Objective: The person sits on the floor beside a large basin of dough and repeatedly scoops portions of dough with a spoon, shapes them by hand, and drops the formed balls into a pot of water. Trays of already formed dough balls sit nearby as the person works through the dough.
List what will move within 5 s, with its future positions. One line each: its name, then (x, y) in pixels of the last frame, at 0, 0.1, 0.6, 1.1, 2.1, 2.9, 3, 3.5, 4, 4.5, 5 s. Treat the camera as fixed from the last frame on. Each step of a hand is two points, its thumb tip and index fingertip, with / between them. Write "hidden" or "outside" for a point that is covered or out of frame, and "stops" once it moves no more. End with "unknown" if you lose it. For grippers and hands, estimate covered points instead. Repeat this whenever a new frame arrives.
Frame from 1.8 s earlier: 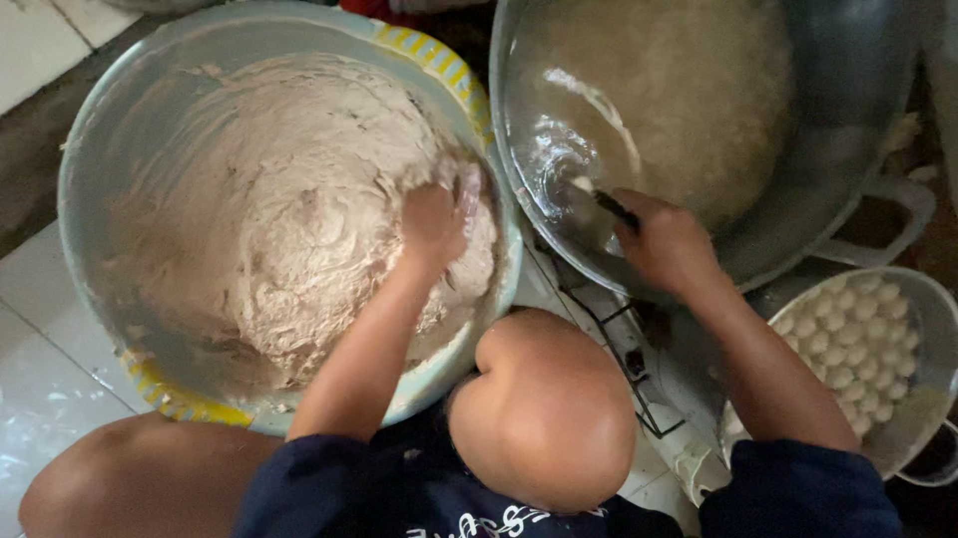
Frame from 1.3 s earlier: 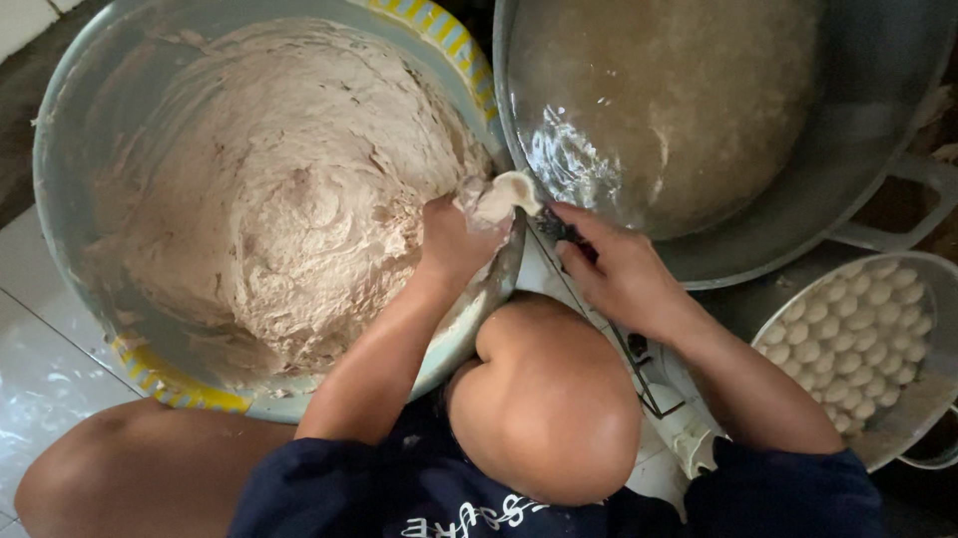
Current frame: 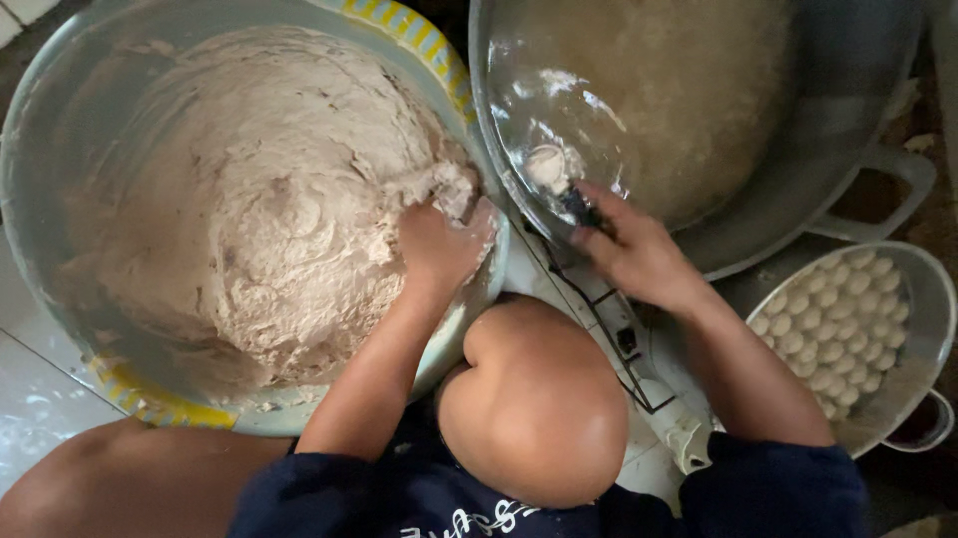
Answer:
small white scoop spoon with black handle: (567, 191) (576, 187) (518, 233) (574, 156) (514, 230) (521, 227) (518, 235) (587, 177) (520, 234) (581, 183) (517, 232)
left hand: (487, 204)/(470, 198) (488, 207)/(465, 203) (502, 226)/(500, 208) (446, 316)/(432, 310) (494, 222)/(477, 210) (502, 216)/(496, 211) (497, 221)/(484, 216) (485, 206)/(477, 205) (496, 227)/(486, 211) (488, 211)/(475, 205) (456, 222)/(445, 218)
right hand: (585, 240)/(584, 193) (589, 224)/(585, 174) (540, 263)/(523, 230) (587, 200)/(584, 171) (540, 267)/(534, 231) (545, 261)/(535, 213) (547, 272)/(531, 236) (605, 212)/(601, 175) (551, 266)/(531, 232) (591, 216)/(588, 184) (550, 259)/(526, 229)

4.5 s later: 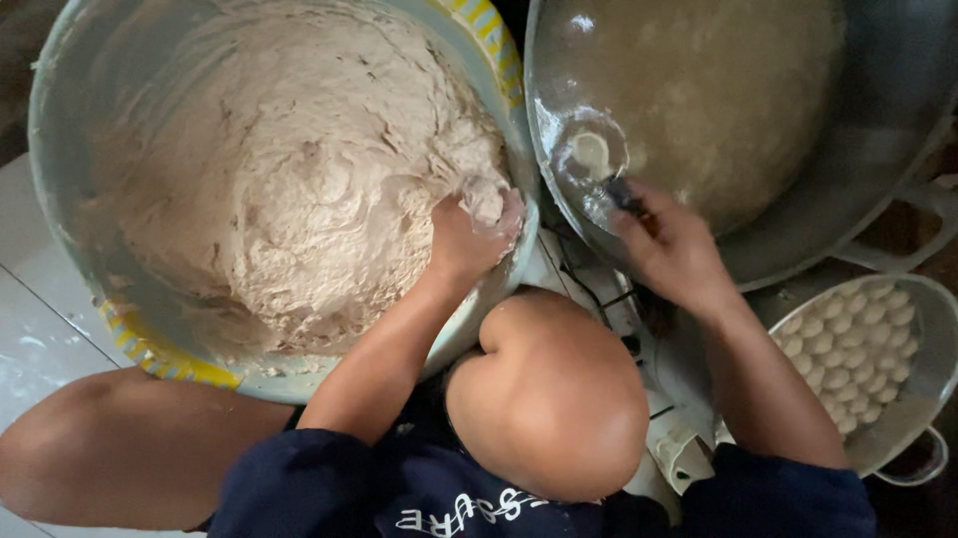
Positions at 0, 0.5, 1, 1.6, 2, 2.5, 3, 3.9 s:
small white scoop spoon with black handle: (611, 179) (541, 222) (615, 157) (563, 209) (566, 205) (568, 208) (578, 204) (549, 230)
left hand: (514, 197)/(500, 190) (476, 206)/(465, 200) (432, 207)/(383, 181) (525, 203)/(512, 183) (510, 200)/(477, 200) (521, 197)/(504, 199) (513, 203)/(480, 206) (514, 222)/(485, 197)
right hand: (618, 214)/(618, 180) (572, 252)/(551, 220) (626, 195)/(633, 150) (590, 248)/(586, 211) (591, 248)/(584, 212) (594, 247)/(594, 210) (600, 251)/(593, 205) (581, 263)/(564, 230)

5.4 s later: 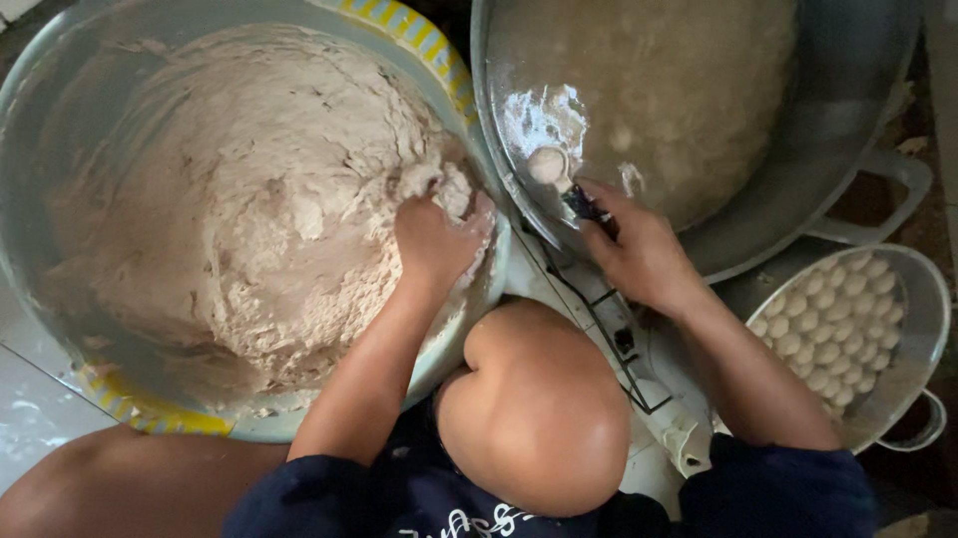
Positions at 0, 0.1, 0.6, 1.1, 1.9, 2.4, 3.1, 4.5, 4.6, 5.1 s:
small white scoop spoon with black handle: (569, 190) (573, 184) (515, 232) (584, 186) (585, 158) (509, 204) (470, 127) (511, 247) (522, 235) (550, 214)
left hand: (485, 194)/(451, 192) (484, 193)/(463, 184) (496, 217)/(492, 207) (486, 204)/(472, 196) (400, 224)/(358, 237) (342, 300)/(334, 293) (155, 93)/(148, 106) (484, 235)/(471, 223) (482, 230)/(457, 223) (489, 215)/(471, 224)
right hand: (585, 226)/(581, 182) (595, 218)/(594, 179) (540, 263)/(530, 223) (602, 214)/(600, 174) (598, 194)/(588, 153) (580, 254)/(548, 201) (582, 232)/(533, 129) (544, 275)/(530, 246) (557, 265)/(542, 232) (580, 251)/(576, 214)

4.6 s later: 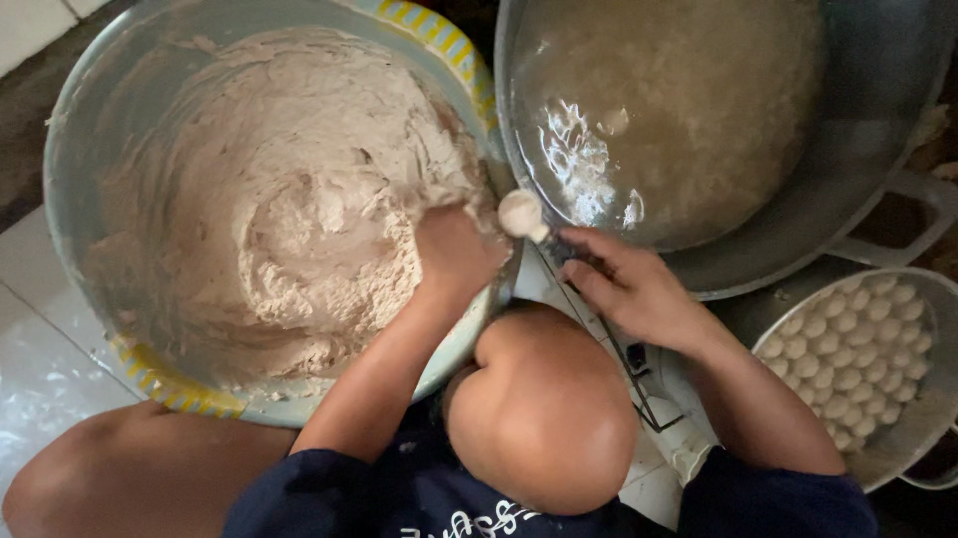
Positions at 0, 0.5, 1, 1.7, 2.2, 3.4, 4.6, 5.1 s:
small white scoop spoon with black handle: (542, 235) (571, 217) (557, 228) (539, 238) (566, 218) (532, 243) (601, 199) (537, 239)
left hand: (503, 229)/(479, 221) (511, 214)/(492, 222) (505, 229)/(486, 226) (516, 237)/(506, 222) (461, 304)/(426, 310) (509, 232)/(498, 213) (505, 210)/(480, 210) (522, 236)/(508, 225)
right hand: (575, 266)/(562, 234) (600, 255)/(598, 218) (587, 267)/(577, 229) (561, 273)/(555, 236) (594, 252)/(578, 222) (563, 275)/(551, 244) (615, 233)/(616, 188) (555, 275)/(549, 230)

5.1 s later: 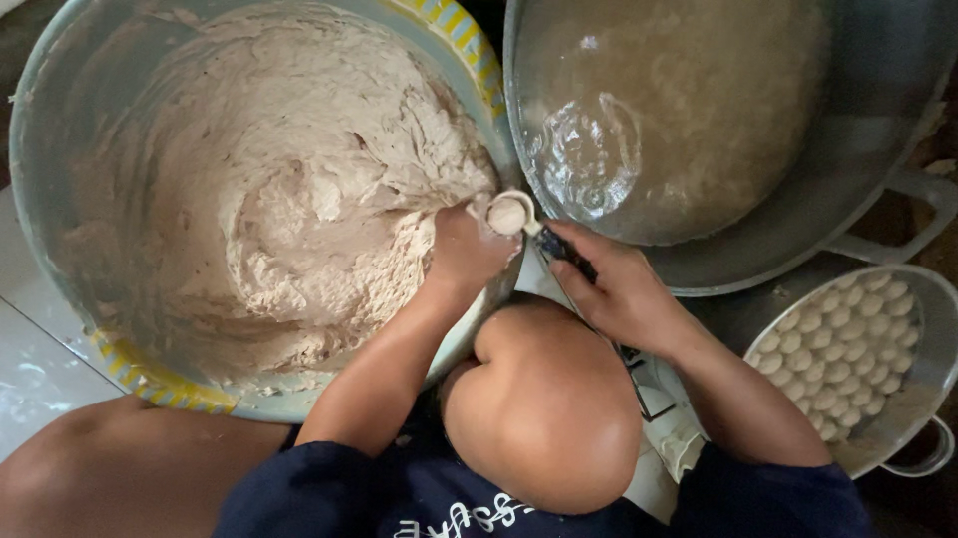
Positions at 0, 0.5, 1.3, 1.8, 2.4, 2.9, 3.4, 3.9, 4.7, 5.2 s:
small white scoop spoon with black handle: (536, 230) (607, 184) (558, 195) (591, 162) (536, 215) (589, 174) (529, 224) (586, 179) (582, 173) (588, 163)
left hand: (519, 226)/(505, 215) (500, 202)/(481, 198) (464, 159)/(433, 145) (469, 175)/(461, 159) (507, 208)/(499, 198) (499, 183)/(479, 193) (512, 210)/(501, 199) (502, 192)/(486, 196) (518, 189)/(481, 196) (508, 183)/(489, 173)
right hand: (554, 268)/(549, 222) (621, 217)/(620, 171) (581, 235)/(570, 201) (610, 195)/(612, 159) (556, 254)/(552, 214) (607, 201)/(606, 162) (554, 258)/(546, 217) (604, 209)/(601, 170) (600, 219)/(587, 190) (607, 200)/(599, 168)

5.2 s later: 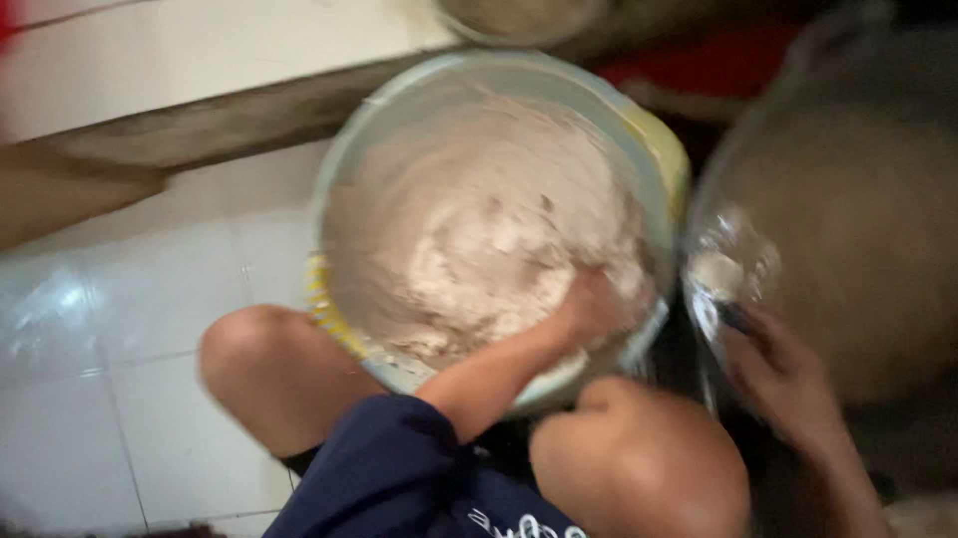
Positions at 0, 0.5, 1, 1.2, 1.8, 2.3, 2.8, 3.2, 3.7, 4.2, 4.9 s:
small white scoop spoon with black handle: (726, 302) (650, 315) (756, 284) (785, 279) (656, 325) (746, 308) (658, 332) (729, 323) (662, 336) (738, 326) (658, 328)
left hand: (653, 287)/(636, 273) (631, 306)/(623, 293) (639, 202)/(601, 206) (635, 274)/(613, 267) (637, 313)/(633, 290) (642, 290)/(634, 282) (641, 317)/(628, 305) (639, 298)/(630, 292) (643, 324)/(643, 315) (641, 305)/(627, 302) (636, 318)/(612, 302)
right hand: (735, 341)/(734, 311) (664, 354)/(658, 322) (762, 319)/(782, 287) (784, 317)/(802, 297) (675, 362)/(668, 338) (752, 343)/(766, 318) (675, 369)/(670, 337) (735, 355)/(746, 320) (671, 373)/(677, 335) (745, 359)/(754, 326) (672, 360)/(661, 328)

